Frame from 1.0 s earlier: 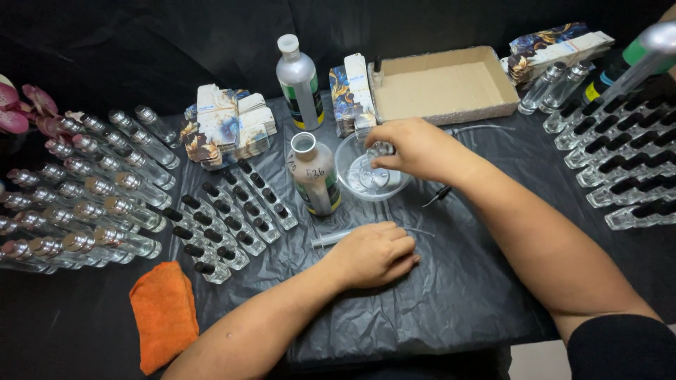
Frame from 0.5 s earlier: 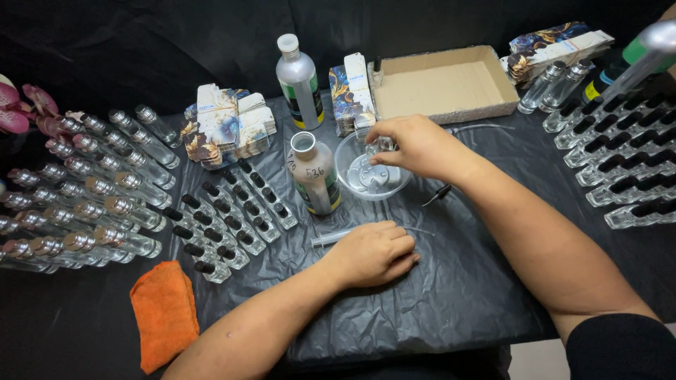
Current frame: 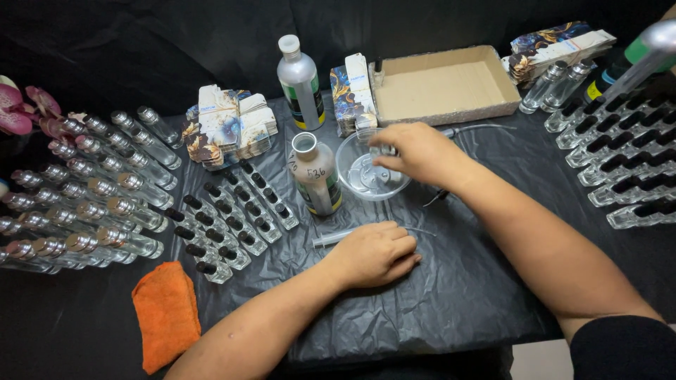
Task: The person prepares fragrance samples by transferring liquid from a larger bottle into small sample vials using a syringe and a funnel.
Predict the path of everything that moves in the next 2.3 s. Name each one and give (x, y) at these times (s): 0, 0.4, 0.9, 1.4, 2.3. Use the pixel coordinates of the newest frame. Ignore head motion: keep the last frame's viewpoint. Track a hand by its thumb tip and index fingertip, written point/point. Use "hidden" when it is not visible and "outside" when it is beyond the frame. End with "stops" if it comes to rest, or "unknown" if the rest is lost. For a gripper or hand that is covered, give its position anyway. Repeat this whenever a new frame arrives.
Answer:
small clear glass vial: (382, 151) (381, 134) (395, 119) (403, 118) (391, 130)
black spray cap with dip tube: (441, 194) (441, 194) (441, 194) (421, 171) (363, 106)
left hand: (416, 256)/(405, 255) (417, 254)/(404, 254) (443, 212)/(433, 214) (447, 195)/(445, 201) (354, 103)/(353, 91)
right hand: (375, 159)/(370, 144) (385, 144)/(387, 122) (404, 108)/(386, 103) (409, 115)/(396, 104) (398, 133)/(386, 119)

